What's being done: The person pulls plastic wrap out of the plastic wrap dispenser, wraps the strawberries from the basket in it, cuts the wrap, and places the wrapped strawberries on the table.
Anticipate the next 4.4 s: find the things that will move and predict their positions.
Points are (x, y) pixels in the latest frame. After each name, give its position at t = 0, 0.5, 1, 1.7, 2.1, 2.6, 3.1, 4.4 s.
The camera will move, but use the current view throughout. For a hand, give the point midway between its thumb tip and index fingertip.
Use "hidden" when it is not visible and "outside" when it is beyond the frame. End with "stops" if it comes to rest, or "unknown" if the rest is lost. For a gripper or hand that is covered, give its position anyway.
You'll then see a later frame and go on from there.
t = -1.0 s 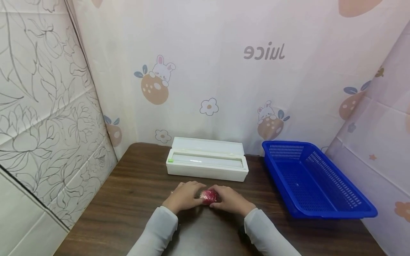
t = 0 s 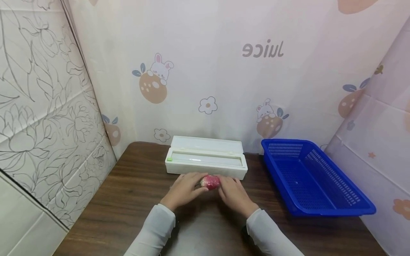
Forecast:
red strawberry in clear plastic wrap: (209, 182) (211, 174) (214, 175) (217, 175) (213, 176) (213, 176) (215, 180) (217, 175)
left hand: (214, 182) (214, 175) (218, 176) (220, 176) (215, 177) (215, 178) (217, 181) (205, 173)
right hand: (223, 182) (224, 185) (218, 187) (210, 189) (227, 185) (226, 183) (223, 183) (225, 176)

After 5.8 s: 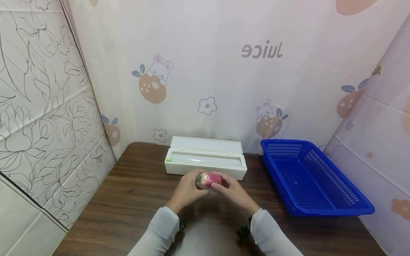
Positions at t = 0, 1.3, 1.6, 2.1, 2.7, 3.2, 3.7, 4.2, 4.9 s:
red strawberry in clear plastic wrap: (210, 180) (209, 186) (209, 185) (207, 186) (206, 187) (206, 188) (207, 187) (210, 186) (208, 191)
left hand: (214, 183) (216, 189) (215, 187) (214, 188) (214, 189) (214, 190) (212, 188) (207, 188) (208, 194)
right hand: (217, 180) (220, 190) (217, 185) (219, 185) (218, 186) (219, 187) (218, 187) (220, 189) (219, 194)

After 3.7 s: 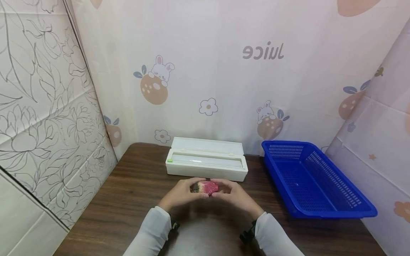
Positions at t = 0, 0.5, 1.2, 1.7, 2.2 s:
red strawberry in clear plastic wrap: (208, 188) (211, 187) (209, 192) (209, 203) hidden
left hand: (213, 189) (208, 189) (209, 194) (209, 205) unknown
right hand: (218, 188) (221, 189) (220, 195) (219, 206) unknown

